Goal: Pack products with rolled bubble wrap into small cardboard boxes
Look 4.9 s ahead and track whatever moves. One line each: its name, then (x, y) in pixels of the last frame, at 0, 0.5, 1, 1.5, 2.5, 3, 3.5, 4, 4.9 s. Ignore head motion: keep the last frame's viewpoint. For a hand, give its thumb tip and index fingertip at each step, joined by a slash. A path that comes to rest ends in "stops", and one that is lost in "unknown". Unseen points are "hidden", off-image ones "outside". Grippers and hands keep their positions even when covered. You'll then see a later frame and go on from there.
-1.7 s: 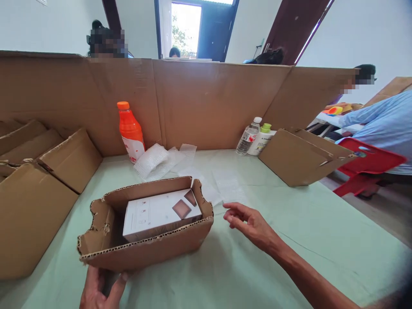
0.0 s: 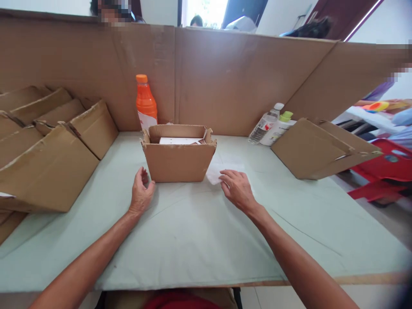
bubble wrap piece: (216, 173) (207, 223) (206, 224) (208, 233) (209, 238) (207, 226) (199, 234) (206, 243) (221, 199)
left hand: (153, 181)/(144, 167) (192, 255)/(203, 233) (194, 240)/(195, 215) (192, 247)/(195, 222) (195, 246)/(203, 226) (197, 232)/(190, 210) (199, 244)/(188, 214) (196, 259)/(194, 220) (141, 159)/(145, 143)
right hand: (222, 183)/(217, 182) (209, 252)/(203, 245) (214, 262)/(206, 250) (216, 227)/(207, 225) (215, 248)/(204, 239) (216, 238)/(211, 228) (210, 251)/(207, 230) (213, 233)/(211, 221) (233, 198)/(232, 184)

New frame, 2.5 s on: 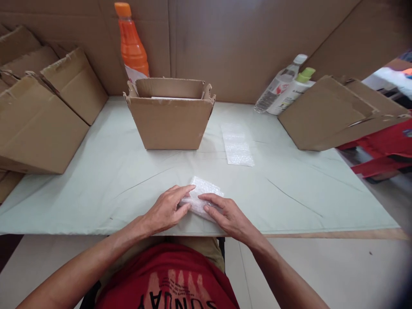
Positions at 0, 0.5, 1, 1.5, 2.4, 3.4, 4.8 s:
cardboard box with white carton: (171, 116) (171, 116) (171, 116) (171, 116) (176, 120) (173, 122) (195, 168)
bubble wrap piece: (202, 197) (201, 187) (192, 193) (197, 201) (213, 154) (128, 96) (140, 145)
left hand: (188, 204)/(197, 188) (190, 192)/(185, 173) (192, 201)/(183, 177) (188, 213)/(188, 183) (130, 117)/(132, 96) (134, 123)/(137, 121) (153, 177)/(151, 161)
right hand: (207, 206)/(197, 199) (208, 198)/(205, 190) (200, 206)/(200, 190) (205, 192)/(205, 183) (228, 155)/(230, 143) (138, 103)/(145, 102) (225, 193)/(231, 176)

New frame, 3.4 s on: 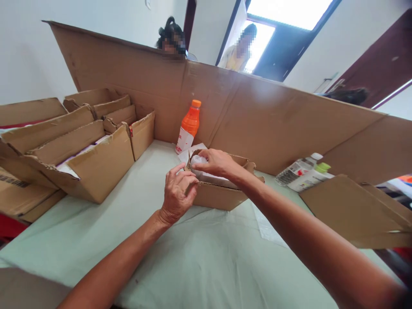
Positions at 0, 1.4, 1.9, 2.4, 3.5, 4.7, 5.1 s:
cardboard box with white carton: (220, 187) (236, 241) (204, 238) outside outside outside (391, 276)
bubble wrap piece: (198, 163) (226, 225) (226, 225) (226, 225) hidden hidden hidden
left hand: (192, 182)/(198, 183) (198, 243)/(195, 221) (180, 254)/(167, 223) outside/(299, 270) outside outside outside
right hand: (195, 164)/(197, 162) (276, 290)/(279, 266) outside/(268, 246) outside outside unknown

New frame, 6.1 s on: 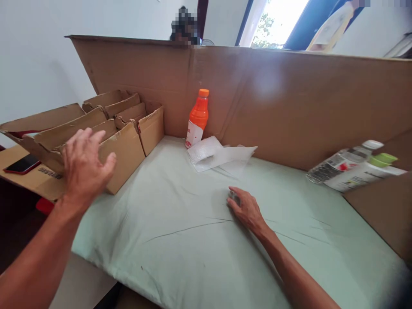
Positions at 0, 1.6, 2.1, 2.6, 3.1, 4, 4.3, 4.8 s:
cardboard box with purple tissue packs: (116, 157) (193, 215) (191, 219) (189, 211) (204, 206) (213, 200) stops
flat bubble wrap strip: (235, 155) (235, 155) (236, 169) (272, 201) (287, 230) (291, 259) (296, 288) (308, 303)
left hand: (113, 152)/(104, 132) (163, 232)/(162, 219) (163, 233)/(161, 222) (165, 231)/(160, 224) (174, 220)/(164, 206) (225, 283)/(238, 258) (234, 288)/(240, 267) (258, 281)/(267, 274)

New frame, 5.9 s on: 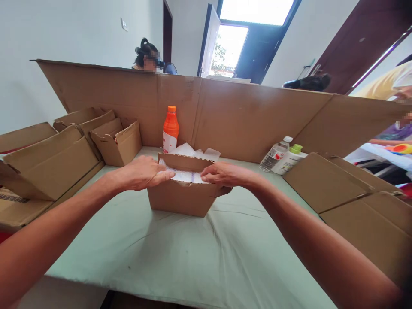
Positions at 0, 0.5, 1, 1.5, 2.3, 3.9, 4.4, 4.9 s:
cardboard box with purple tissue packs: (183, 191) (183, 191) (183, 191) (258, 213) (308, 188) (296, 179) stops
cardboard box with red snack packets: (118, 142) (118, 142) (118, 142) (118, 142) (118, 142) (118, 142) (125, 142) (142, 208)
right hand: (207, 181)/(212, 186) (190, 173)/(206, 185) (209, 208)/(211, 188) (279, 252)/(288, 244) (297, 214)/(330, 208) unknown

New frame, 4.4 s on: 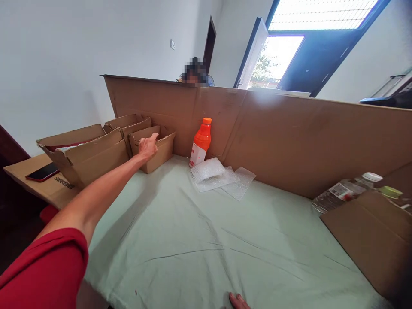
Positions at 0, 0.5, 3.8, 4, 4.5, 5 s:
cardboard box with red snack packets: (156, 149) (161, 229) (219, 209) (223, 206) stops
bubble wrap piece: hidden hidden (287, 253) (285, 249) (268, 285) outside
left hand: (156, 147)/(160, 137) (99, 217)/(97, 187) unknown

